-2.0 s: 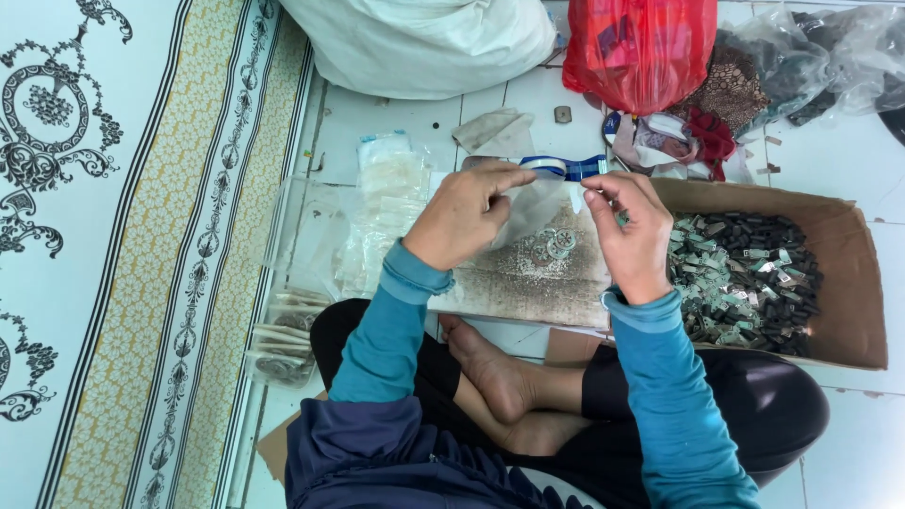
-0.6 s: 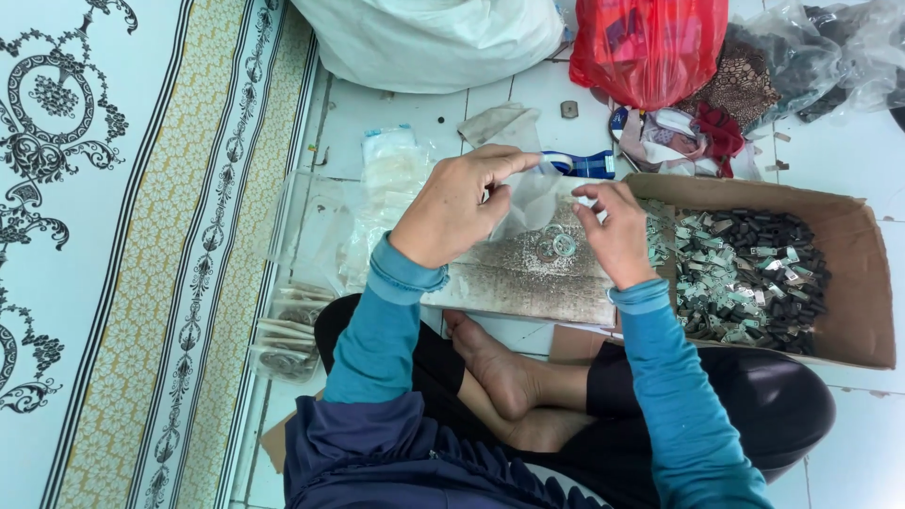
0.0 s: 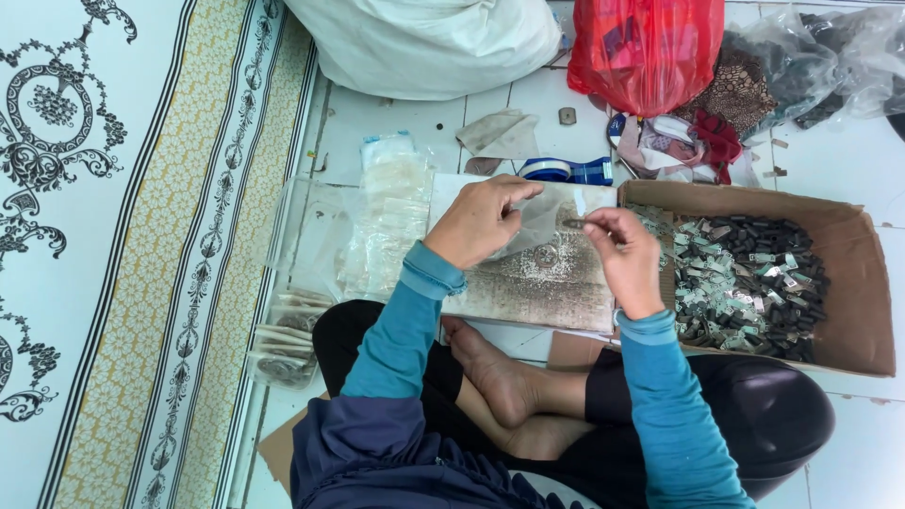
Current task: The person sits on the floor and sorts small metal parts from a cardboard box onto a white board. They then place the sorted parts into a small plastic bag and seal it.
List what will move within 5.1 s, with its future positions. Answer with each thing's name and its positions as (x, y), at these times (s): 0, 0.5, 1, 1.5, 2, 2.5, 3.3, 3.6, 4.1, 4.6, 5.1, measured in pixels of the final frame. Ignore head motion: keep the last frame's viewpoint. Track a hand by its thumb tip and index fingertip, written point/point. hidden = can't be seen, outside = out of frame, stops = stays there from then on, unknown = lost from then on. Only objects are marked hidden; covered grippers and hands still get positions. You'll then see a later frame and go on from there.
small clear plastic bag: (537, 219) (512, 203) (534, 207) (543, 227) (523, 217) (535, 225) (518, 231) (529, 224) (529, 228) (531, 232) (535, 239)
round metal ring: hidden hidden (555, 257) (576, 214) hidden hidden hidden hidden hidden hidden hidden
round metal ring: hidden hidden hidden hidden (551, 240) (575, 218) hidden hidden hidden hidden hidden
round metal ring: hidden hidden hidden hidden hidden hidden (552, 233) (558, 237) (537, 208) hidden hidden
left hand: (517, 212)/(540, 183) (495, 184)/(521, 148) (513, 201)/(536, 170) (527, 215)/(548, 187) (510, 199)/(539, 166) (520, 213)/(547, 186) (509, 209)/(531, 183) (519, 205)/(547, 176) (513, 207)/(543, 178) (504, 224)/(543, 187) (488, 237)/(516, 186)
right hand: (587, 228)/(588, 218) (578, 205)/(579, 194) (552, 260)/(564, 249) (585, 214)/(594, 207) (547, 250)/(547, 231) (595, 225)/(592, 212) (550, 236)/(559, 216) (555, 236)/(563, 229) (562, 198)/(564, 182) (495, 270)/(500, 226) (528, 240)/(524, 233)

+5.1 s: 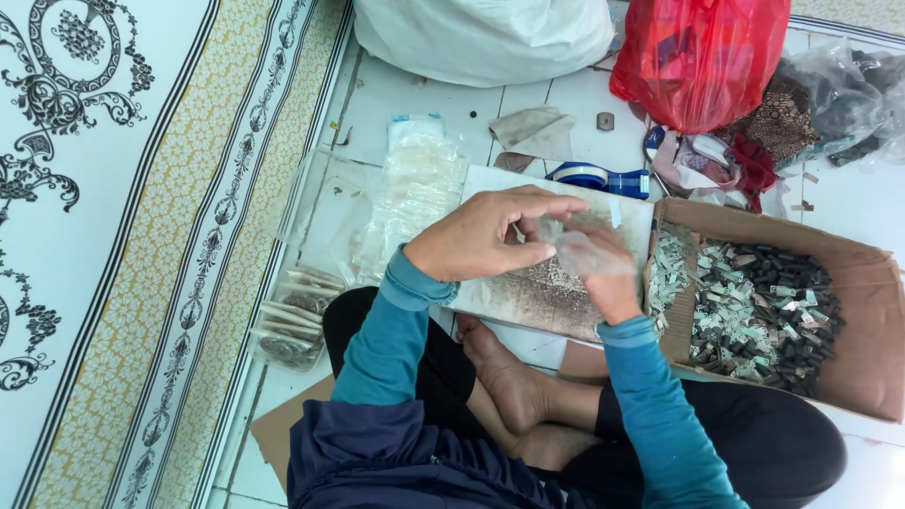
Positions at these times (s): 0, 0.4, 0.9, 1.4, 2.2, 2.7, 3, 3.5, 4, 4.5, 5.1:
small clear plastic bag: (583, 250) (541, 286) (531, 302) (549, 302) (551, 300) (545, 301) (549, 302) (547, 299) (549, 298) (550, 275) (548, 265)
left hand: (550, 246)/(588, 196) (531, 252)/(546, 245) (523, 256)/(534, 243) (524, 286)/(549, 270) (527, 320)/(566, 299) (540, 324)/(562, 308) (535, 323)/(552, 280) (529, 325)/(549, 282) (523, 325)/(541, 311) (529, 313)/(534, 302) (529, 295)/(534, 269)
right hand: (562, 248)/(560, 240) (567, 310)/(548, 272) (541, 289)/(543, 274) (563, 319)/(557, 307) (569, 227)/(576, 228) (571, 227)/(580, 217) (575, 264)/(558, 254) (567, 275)/(543, 258) (589, 330)/(558, 314) (575, 314)/(575, 308) (568, 297)/(566, 282)

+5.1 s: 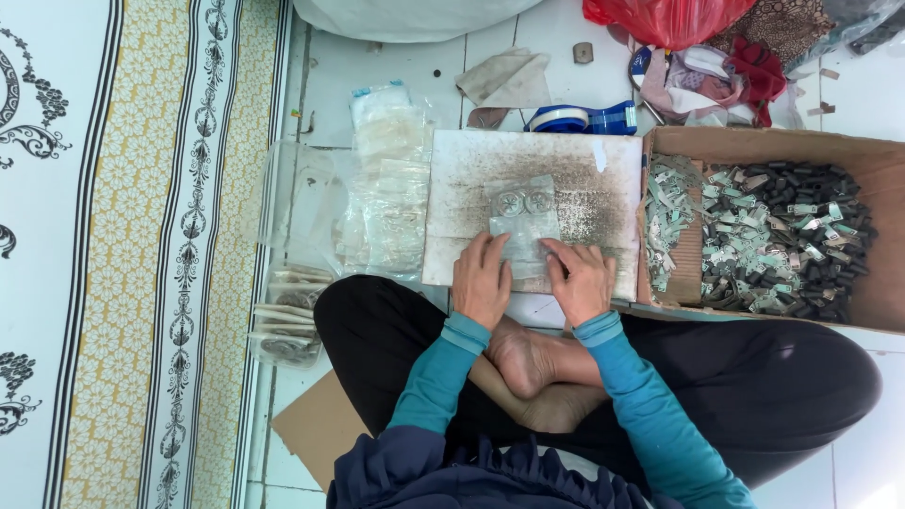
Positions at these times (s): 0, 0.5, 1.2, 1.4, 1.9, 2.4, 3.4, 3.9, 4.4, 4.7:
small clear plastic bag: (523, 226) (523, 216) (522, 220) (522, 219) (523, 222) (523, 221) (523, 218) (524, 216) (523, 210) (523, 205)
left hand: (507, 261)/(507, 233) (536, 280)/(531, 241) (513, 257)/(514, 249) (510, 246)/(507, 245) (503, 233)/(494, 233) (517, 255)/(521, 241) (502, 232)/(490, 236) (511, 245)/(512, 235) (500, 221)/(505, 213) (495, 222)/(517, 216)
right hand: (549, 257)/(544, 241) (536, 266)/(532, 240) (553, 248)/(545, 243) (552, 237)/(553, 227) (547, 230)/(549, 221) (541, 250)/(544, 236) (550, 229)/(563, 225) (549, 239)/(549, 225) (549, 214)/(558, 216) (545, 209)/(560, 216)

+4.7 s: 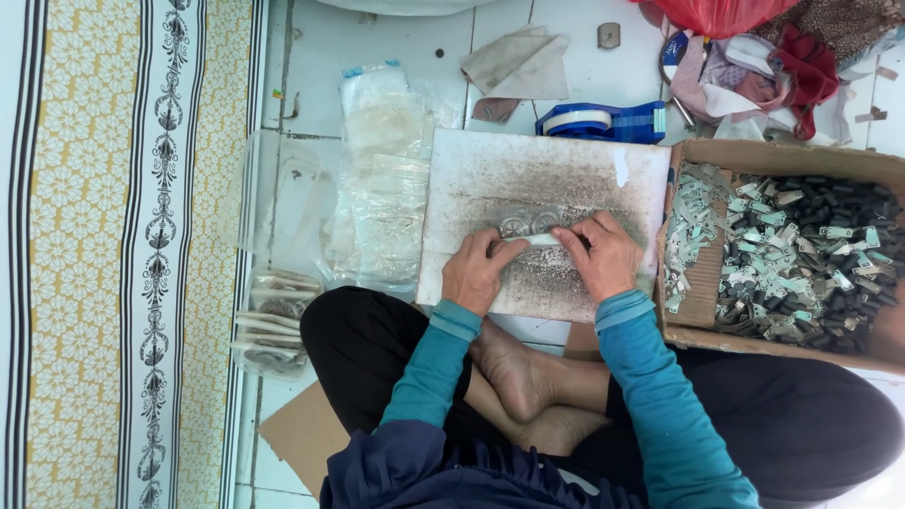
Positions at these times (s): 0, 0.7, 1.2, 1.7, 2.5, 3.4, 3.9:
small clear plastic bag: (532, 226) (532, 224) (536, 221) (536, 225) (536, 222) (510, 226) (508, 229)
piece of clear tape: hidden hidden (671, 114) (670, 110) (673, 98) (523, 210) hidden
right hand: (555, 230)/(572, 237) (670, 104)/(667, 90) (652, 113)/(654, 112) (669, 115)/(662, 103) (680, 109)/(686, 92) (543, 233)/(514, 195) (536, 230)/(498, 182)

